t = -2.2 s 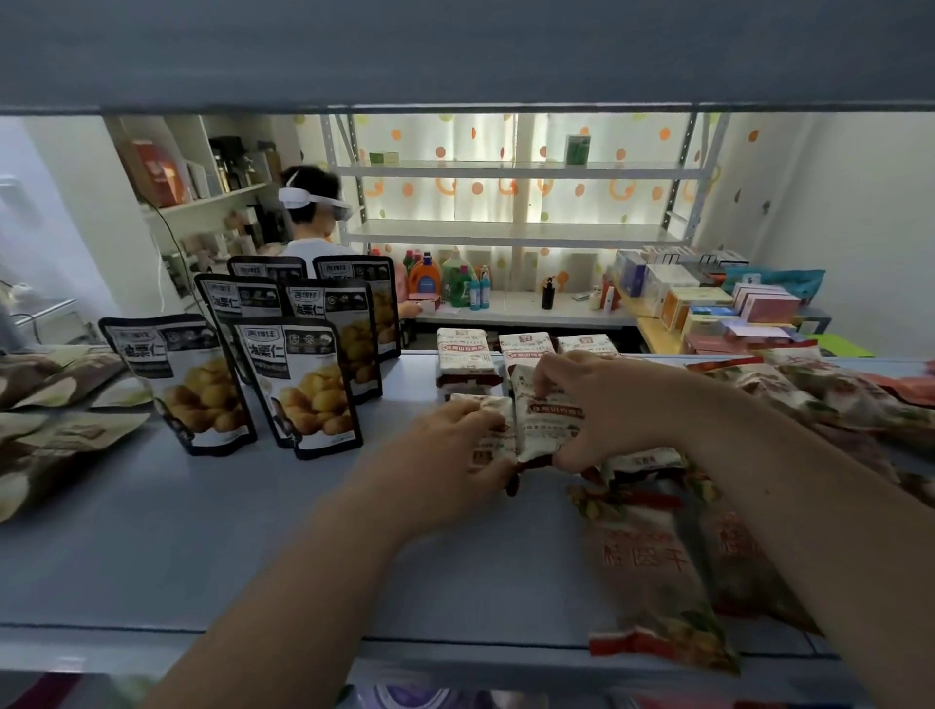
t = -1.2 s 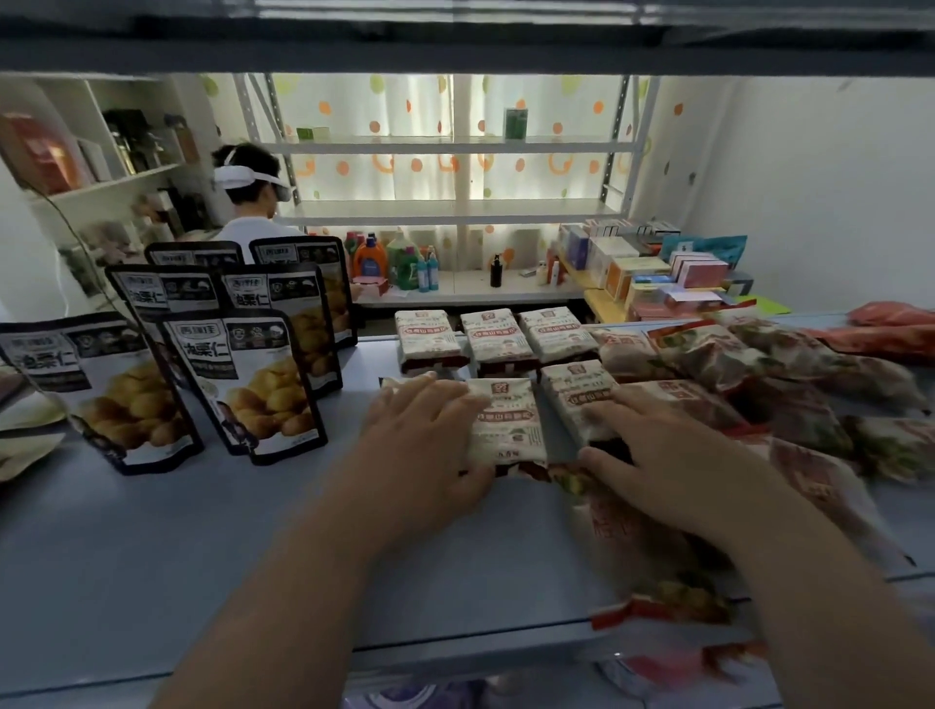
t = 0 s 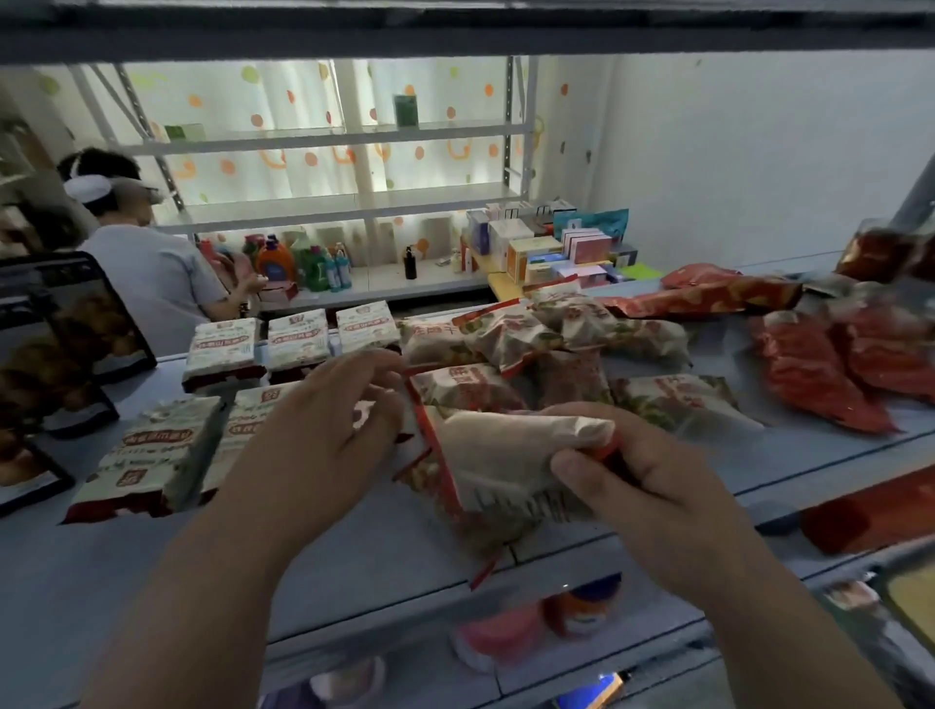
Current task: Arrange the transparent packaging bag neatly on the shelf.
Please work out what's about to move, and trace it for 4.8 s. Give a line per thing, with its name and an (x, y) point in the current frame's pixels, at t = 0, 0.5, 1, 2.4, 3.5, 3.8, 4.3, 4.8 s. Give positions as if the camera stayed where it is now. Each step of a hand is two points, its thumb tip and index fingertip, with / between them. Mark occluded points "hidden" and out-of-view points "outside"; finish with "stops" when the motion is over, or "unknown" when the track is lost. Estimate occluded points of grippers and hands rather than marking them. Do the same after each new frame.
transparent bag of dried longan: (511, 453) (642, 300) (580, 266) (512, 305) (539, 247) (586, 213) (576, 233) (579, 270)
transparent bag of dried longan: (507, 333) (523, 326) (520, 310) (460, 326) (516, 317) (522, 313) stops
transparent bag of dried longan: (577, 319) (577, 319) (577, 319) (577, 319) (577, 319) (577, 319) (580, 299) (566, 301)
left hand: (397, 393)/(419, 366) (539, 359)/(504, 294) (534, 334)/(507, 263) (453, 304)/(465, 279) (486, 303)/(499, 271) (546, 295)/(554, 257) (558, 324)/(549, 284) (561, 307)/(551, 283)
right hand: (552, 451)/(538, 419) (664, 305)/(650, 280) (579, 273)/(581, 268) (524, 332)/(484, 291) (532, 257)/(534, 239) (576, 215)/(579, 215) (569, 244)/(563, 227) (590, 287)/(579, 262)

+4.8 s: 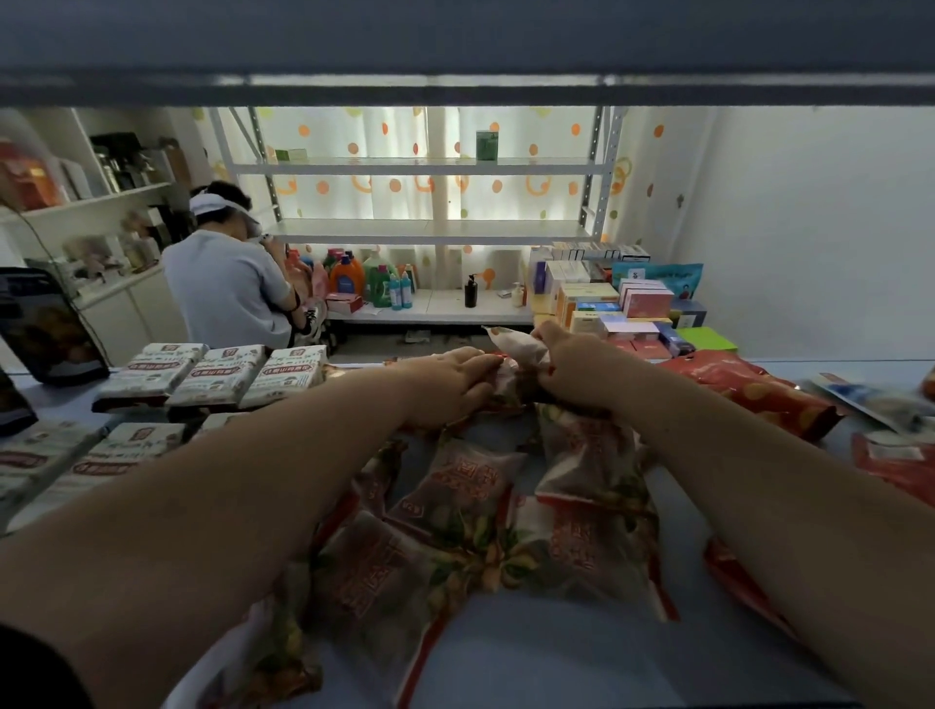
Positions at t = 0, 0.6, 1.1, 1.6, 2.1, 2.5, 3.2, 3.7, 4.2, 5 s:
transparent bag of dried longan: (519, 348) (508, 336) (493, 397) (505, 453) (521, 443) (518, 436) (478, 490) (455, 497) stops
transparent bag of dried longan: (375, 471) (375, 471) (375, 471) (375, 471) (375, 471) (375, 471) (375, 471) (375, 471) (375, 471) (343, 463)
transparent bag of dried longan: (460, 490) (460, 490) (460, 490) (461, 482) (475, 473) (430, 474) (363, 487) (403, 435) (410, 425) (401, 472)
transparent bag of dried longan: (504, 380) (505, 387) (474, 385) stops
left hand: (495, 386)/(501, 354) (491, 393)/(498, 360) (462, 389)/(469, 373) (452, 502)/(444, 458) (476, 497)/(435, 414) (412, 464)/(401, 435) (339, 475)/(322, 438) (364, 436)/(385, 380) (371, 410)/(382, 371) (319, 493)/(372, 423)
right hand: (535, 368)/(534, 336) (512, 356)/(524, 326) (508, 425)/(495, 360) (496, 498)/(507, 412) (522, 465)/(535, 396) (518, 455)/(531, 398) (472, 532)/(474, 444) (391, 440)/(410, 386) (399, 438)/(446, 419) (416, 459)/(424, 427)

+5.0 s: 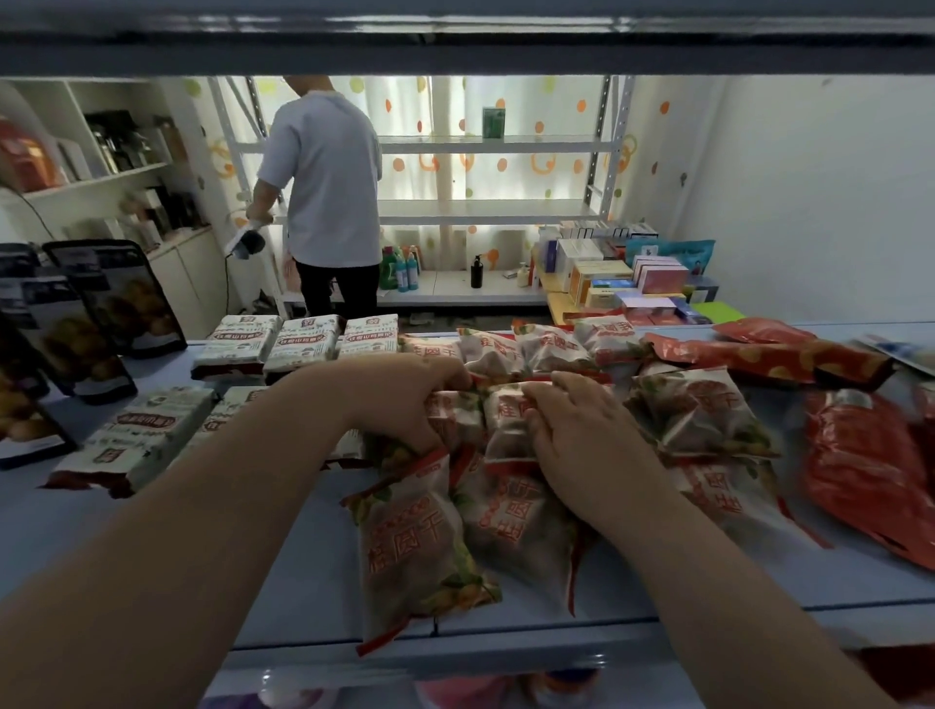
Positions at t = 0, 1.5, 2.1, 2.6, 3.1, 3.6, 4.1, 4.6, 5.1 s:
transparent bag of dried longan: (416, 548) (416, 548) (401, 584) (384, 591) (439, 556) (451, 518) (430, 535) stops
transparent bag of dried longan: (519, 523) (519, 523) (514, 535) (513, 549) (541, 507) (503, 515) (534, 535) stops
transparent bag of dried longan: (446, 420) hidden (419, 419) stops
transparent bag of dried longan: (511, 424) (490, 426) (509, 418) stops
transparent bag of dried longan: (704, 412) (704, 412) (704, 412) (704, 412) (704, 412) (704, 412) (704, 412) (670, 405) (768, 339)
transparent bag of dried longan: hidden hidden hidden hidden hidden hidden hidden (639, 414) (697, 397)
left hand: (437, 444)/(474, 381) (452, 423)/(456, 387) (464, 555)/(448, 452) (419, 685)/(444, 573) (502, 630)/(471, 488) (467, 533)/(462, 435) (502, 486)/(510, 415) (636, 412)/(639, 381) (709, 398)/(656, 373)
right hand: (533, 409)/(529, 382) (499, 433)/(495, 386) (518, 514)/(516, 467) (533, 598)/(515, 509) (515, 510)/(542, 451) (494, 480)/(497, 433) (565, 477)/(563, 421) (693, 412)/(693, 344) (786, 322)/(779, 281)

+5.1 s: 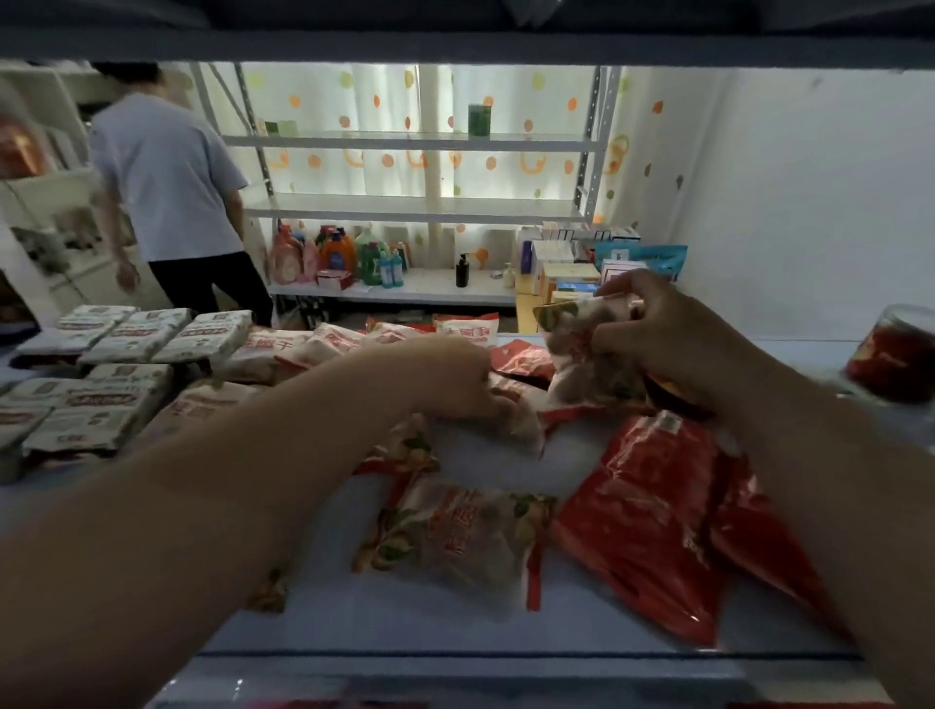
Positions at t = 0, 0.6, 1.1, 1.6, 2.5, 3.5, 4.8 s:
transparent bag of dried longan: (460, 534) (460, 534) (460, 534) (460, 534) (476, 513) (474, 512) (475, 538)
transparent bag of dried longan: (592, 351) (589, 337) (486, 394) (475, 403) (483, 421) stops
transparent bag of dried longan: (514, 409) (525, 398) (345, 421) (334, 446) (368, 527) (387, 544) (353, 549)
left hand: (516, 411)/(483, 382) (492, 401)/(503, 335) (348, 367)/(376, 353) (337, 389)/(370, 380) (358, 477)/(401, 440) (368, 547)/(385, 479) (524, 402)/(524, 383)
right hand: (585, 333)/(592, 289) (585, 312)/(587, 291) (487, 362)/(481, 338) (471, 393)/(471, 368) (483, 567)/(433, 468) (426, 480)/(469, 443) (600, 395)/(601, 385)

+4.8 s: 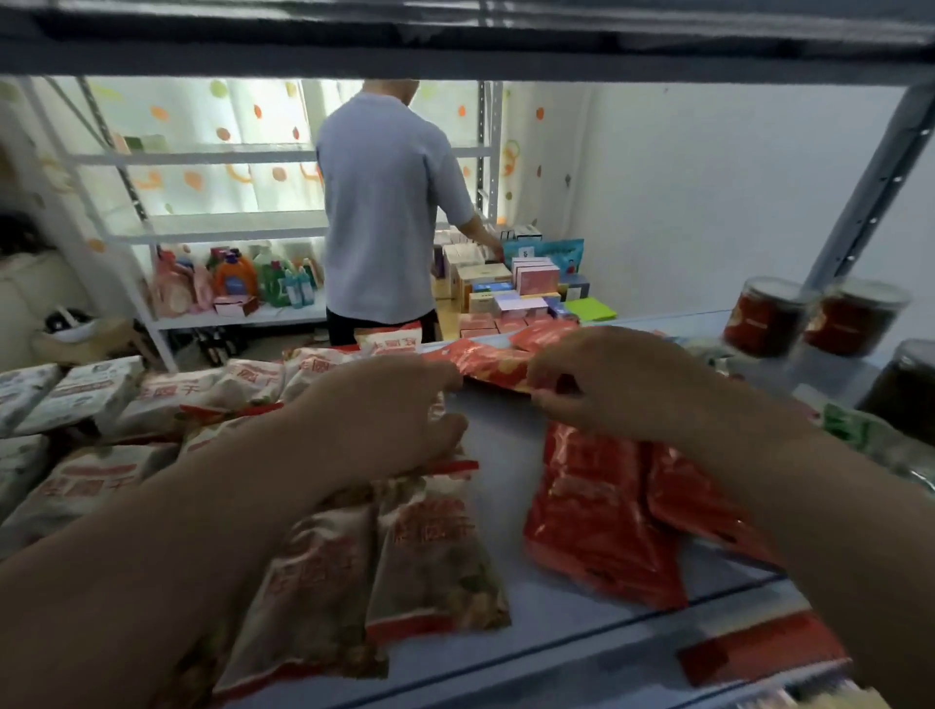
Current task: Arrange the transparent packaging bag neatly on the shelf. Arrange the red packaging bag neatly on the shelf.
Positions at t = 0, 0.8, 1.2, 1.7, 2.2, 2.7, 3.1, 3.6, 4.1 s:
red chestnut pouch: (485, 363) (533, 354) (525, 320) (509, 307) (513, 303) (520, 299) (542, 296) (553, 291) (553, 291)
red chestnut pouch: (548, 339) (603, 352) (608, 314) (613, 291) (608, 289) (613, 289) (617, 289) (653, 274) (653, 274)
left hand: (463, 411)/(460, 391) (518, 352)/(506, 355) (497, 337)/(472, 314) (459, 331)/(474, 321) (462, 336)/(476, 322) (467, 328)/(474, 320) (482, 326)/(487, 321) (485, 308)/(447, 319) (576, 440)/(554, 378)
right hand: (533, 392)/(531, 382) (585, 356)/(592, 328) (607, 304)/(600, 296) (629, 286)/(618, 271) (623, 284)/(616, 270) (628, 287)/(620, 271) (631, 286)/(620, 272) (650, 349)/(632, 310) (640, 439)/(633, 371)

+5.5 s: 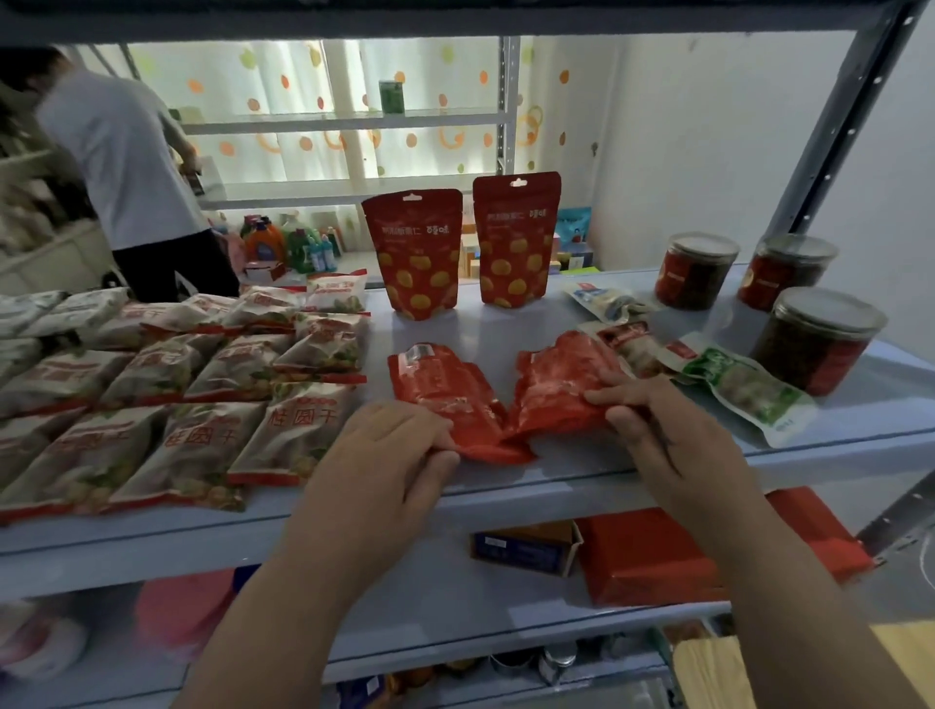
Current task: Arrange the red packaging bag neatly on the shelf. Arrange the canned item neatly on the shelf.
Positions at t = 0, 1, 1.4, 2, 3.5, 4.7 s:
red chestnut pouch: (450, 402) (418, 340) (422, 301) (422, 291) (407, 295) (407, 295)
red chestnut pouch: (565, 384) (559, 327) (536, 288) (532, 286) (524, 268) (524, 268)
clear can with red label: (815, 341) (815, 341) (815, 341) (815, 341) (815, 341) (834, 350)
left hand: (452, 448)/(450, 453) (414, 318)/(387, 307) (460, 305)/(399, 283) (455, 313)/(376, 277) (639, 409)/(650, 361) (702, 265)/(717, 235)
right hand: (618, 405)/(596, 397) (557, 327)/(564, 296) (525, 285)/(535, 263) (514, 309)/(565, 266) (736, 418)/(735, 384) (840, 348)/(899, 296)

